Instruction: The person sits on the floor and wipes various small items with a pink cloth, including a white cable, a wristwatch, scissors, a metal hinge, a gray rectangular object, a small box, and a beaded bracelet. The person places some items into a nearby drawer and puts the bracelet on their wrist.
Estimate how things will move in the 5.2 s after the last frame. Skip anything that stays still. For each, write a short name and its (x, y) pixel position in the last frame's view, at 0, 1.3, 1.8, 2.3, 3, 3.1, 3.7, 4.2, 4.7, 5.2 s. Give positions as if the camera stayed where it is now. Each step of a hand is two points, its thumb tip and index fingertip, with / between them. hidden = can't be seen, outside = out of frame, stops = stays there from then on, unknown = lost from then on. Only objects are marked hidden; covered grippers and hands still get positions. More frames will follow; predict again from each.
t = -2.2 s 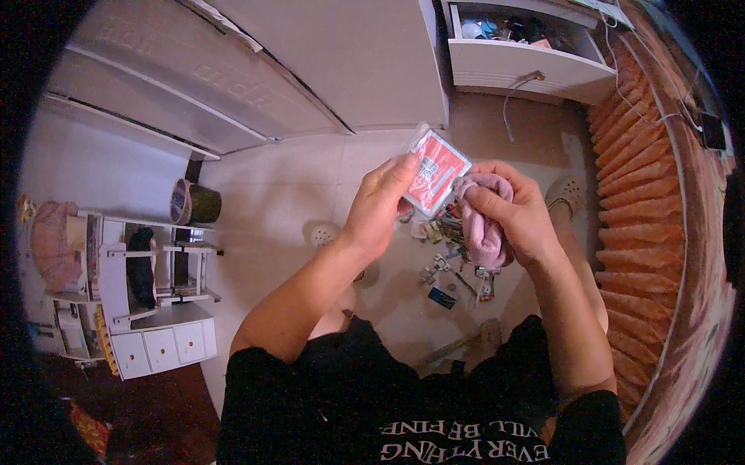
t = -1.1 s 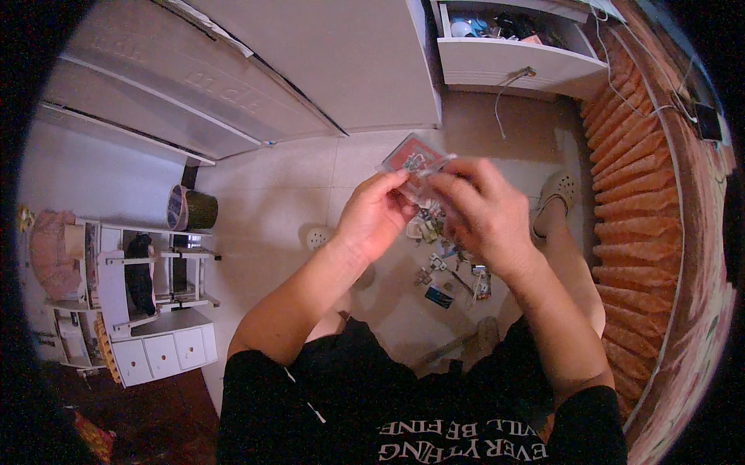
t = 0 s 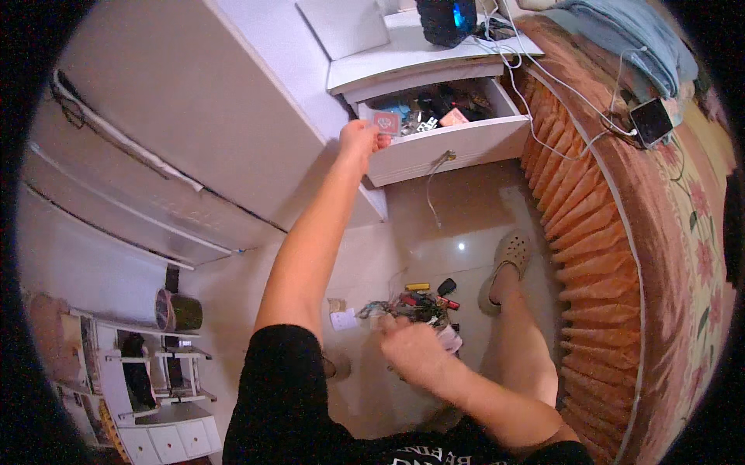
pink cloth: (448, 338) (451, 305) (447, 307) (450, 303) (437, 298) (439, 303) (494, 322) (485, 286) (466, 304) (463, 298)
red playing card box: (385, 122) hidden hidden hidden (409, 125) stops
thin gray cable: hidden (372, 299) (390, 280) (337, 303) (372, 274) (368, 217) (427, 99) hidden hidden hidden
white cable with rounded plug: (450, 359) (450, 359) (450, 359) (450, 359) (450, 359) (450, 359) (450, 359) (450, 359) (450, 359) (417, 330)
left hand: (378, 129)/(380, 126) (387, 331)/(388, 330) (399, 295)/(399, 288) (344, 282)/(343, 274) (362, 237)/(364, 227) (361, 200)/(363, 190) (403, 104)/(399, 105) (391, 273)/(398, 270) (450, 366)/(451, 362) (408, 337)/(419, 335)
right hand: (399, 348)/(392, 339) (449, 287)/(449, 278) (447, 294)/(448, 287) (443, 285)/(448, 276) (440, 297)/(443, 289) (441, 296)/(444, 291) (437, 313)/(435, 305) (480, 266)/(484, 256) (455, 285)/(459, 278) (453, 282)/(458, 271)

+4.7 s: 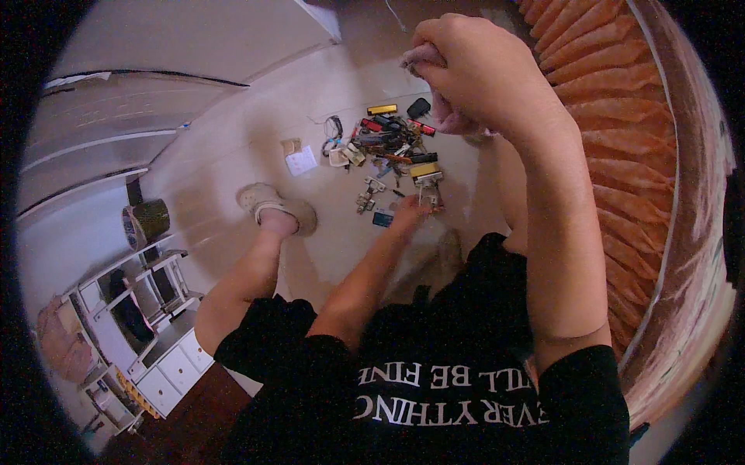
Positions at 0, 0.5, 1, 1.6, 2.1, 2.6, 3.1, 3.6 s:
pink cloth: (441, 96) (436, 88) (351, 135) (322, 181) (307, 178) (325, 148) (315, 149) (328, 104)
white cable with rounded plug: (427, 195) (373, 151) (246, 128) (246, 159) (261, 181) (275, 152) (264, 145) (286, 163)
left hand: (428, 204)/(428, 200) (364, 162)/(379, 158) (288, 201)/(304, 196) (261, 162)/(269, 158) (281, 155)/(286, 158) (274, 147)/(287, 145) (270, 141)/(284, 147) (270, 139)/(286, 142)
right hand: (419, 65)/(425, 59) (415, 61)/(423, 50) (299, 74)/(276, 78) (282, 165)/(273, 146) (278, 161)/(275, 132) (279, 110)/(301, 114) (279, 134)/(290, 116) (299, 75)/(321, 70)

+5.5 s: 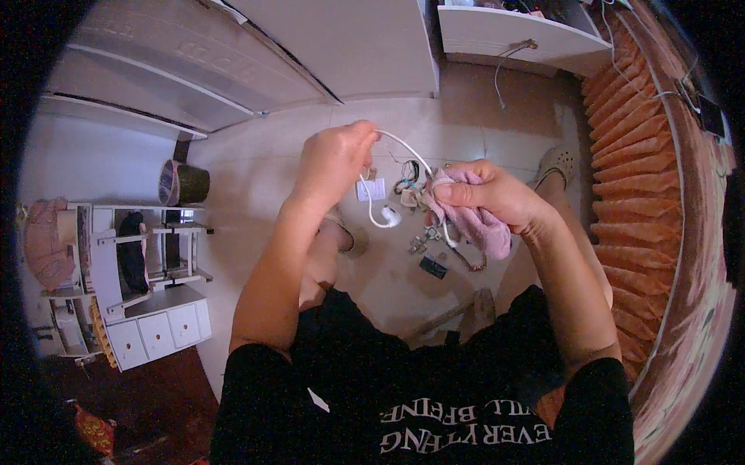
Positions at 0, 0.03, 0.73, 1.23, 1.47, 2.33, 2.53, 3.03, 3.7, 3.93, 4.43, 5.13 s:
pink cloth: (471, 214) (475, 216) (470, 218) (470, 232) (479, 198) (471, 183) (468, 181) (520, 153) (475, 196) (473, 199) (474, 196) (463, 193)
white cable with rounded plug: (387, 134) (384, 131) (411, 129) (441, 243) (424, 212) (459, 150) (451, 156) (441, 160) (449, 189) (453, 196) (455, 193) (425, 247)
left hand: (371, 139)/(369, 138) (365, 136)/(363, 136) (391, 146)/(386, 152) (418, 207)/(445, 173) (415, 194)/(420, 185) (432, 181)/(438, 178) (431, 186)/(435, 192) (412, 174)/(423, 183) (449, 216)/(444, 192) (447, 219)/(437, 208) (448, 215)/(443, 209) (420, 165)/(438, 181)
right hand: (441, 195)/(434, 204) (440, 197)/(434, 206) (439, 187)/(437, 192) (436, 211)/(434, 212) (464, 167)/(460, 173) (464, 151)/(459, 146) (456, 157)/(454, 146) (514, 126)/(507, 110) (457, 158)/(456, 163) (455, 156)/(450, 171) (456, 163)/(456, 181) (447, 188)/(442, 164)

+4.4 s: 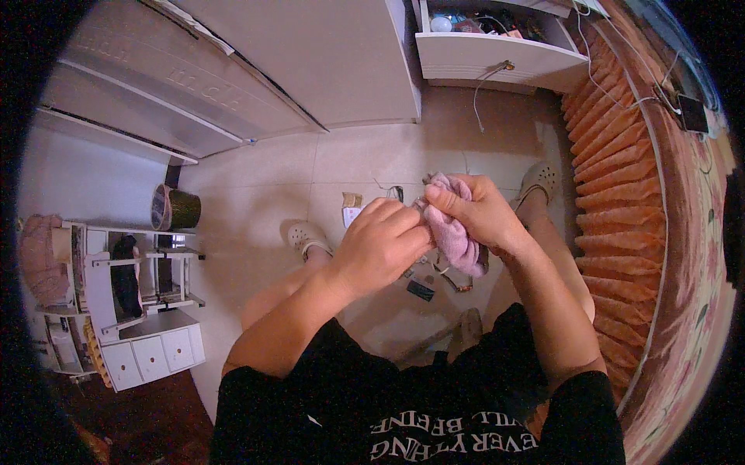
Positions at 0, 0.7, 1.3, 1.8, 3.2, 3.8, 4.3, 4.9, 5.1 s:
pink cloth: (449, 224) (438, 223) (462, 192) (534, 158) (539, 169) (531, 155) (493, 176) (432, 224) (434, 231)
white cable with rounded plug: (425, 228) (396, 279) (425, 230) (420, 120) hidden hidden (476, 22) stops
wristwatch with black strap: (458, 287) (458, 287) (458, 287) (458, 287) (468, 282) (456, 240) (362, 223) (400, 205) (410, 214)
left hand: (425, 244)/(419, 239) (396, 197)/(414, 212) (402, 221)/(413, 232) (371, 137)/(384, 142) (466, 289)/(462, 284) (449, 238)/(449, 239) (368, 232)/(383, 201) (401, 240)/(400, 184) (412, 252)/(414, 186)
right hand: (430, 194)/(433, 210) (421, 220)/(417, 196) (459, 164)/(461, 159) (541, 125)/(532, 121) (569, 115)/(541, 108) (554, 117)/(529, 114) (506, 139)/(485, 130) (429, 205)/(421, 185) (421, 211)/(420, 198)

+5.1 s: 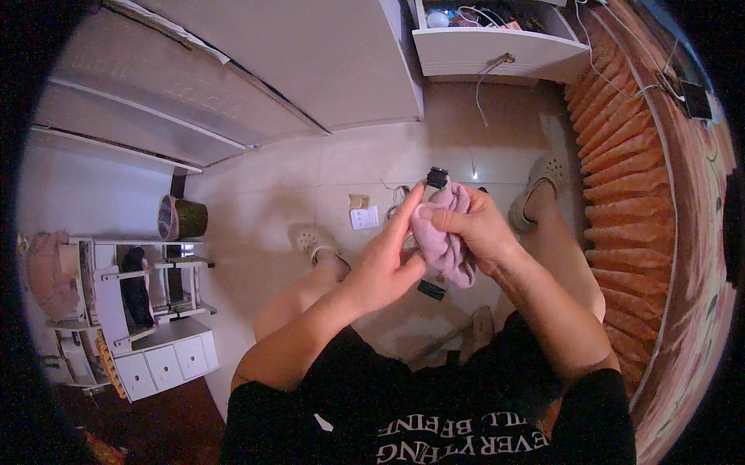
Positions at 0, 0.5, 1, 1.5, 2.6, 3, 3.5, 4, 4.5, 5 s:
pink cloth: (443, 235) (463, 212) (492, 182) (413, 231) (425, 251) (418, 260) (433, 266) (424, 258) (451, 189) (473, 193)
wristwatch with black strap: (418, 223) (416, 241) (405, 240) (388, 216) (375, 204) (385, 205) (349, 185) (389, 200) (413, 197) (379, 191)
left hand: (421, 256)/(421, 190) (415, 257)/(420, 209) (413, 256)/(418, 211) (403, 237)/(405, 192) (376, 194)/(395, 182) (383, 195)/(400, 183) (346, 169)/(364, 157) (374, 183)/(395, 173) (388, 191)/(402, 184) (351, 182)/(370, 171)
right hand: (429, 214)/(427, 201) (454, 185)/(446, 176) (499, 142)/(484, 145) (428, 235)/(413, 217) (408, 228)/(406, 220) (398, 251)/(399, 246) (420, 263)/(425, 251) (406, 253)/(413, 238) (460, 197)/(461, 180) (467, 182)/(487, 160)

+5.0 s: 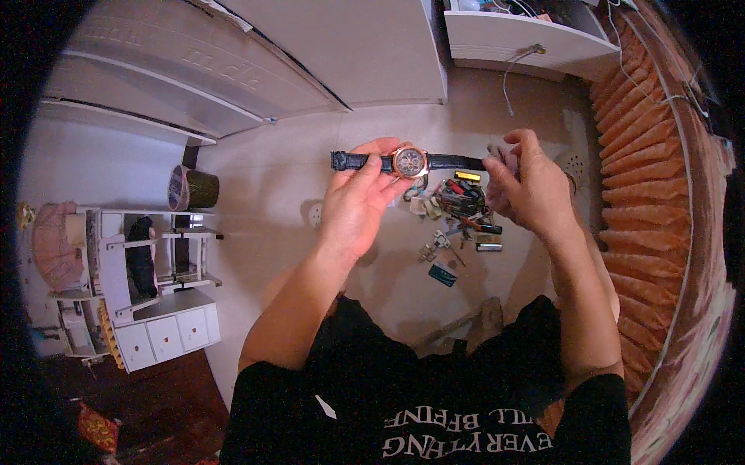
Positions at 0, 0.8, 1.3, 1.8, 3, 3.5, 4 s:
pink cloth: (499, 177) (484, 204) (454, 221) (465, 238) (454, 204) (480, 207) (478, 228)
wristwatch with black strap: (409, 162) (402, 165) (413, 175) (389, 161) (416, 176) (407, 166) (388, 155)
left hand: (376, 154)/(396, 144) (363, 148)/(389, 143) (411, 177)/(419, 162) (387, 163)/(394, 149) (410, 176)/(419, 167) (402, 169)/(415, 156) (384, 155)/(394, 144)
right hand: (494, 165)/(516, 145) (480, 168)/(479, 173) (437, 207)/(442, 197) (449, 226)/(455, 213) (455, 192)/(457, 174) (469, 177)/(467, 167) (471, 223)/(482, 214)

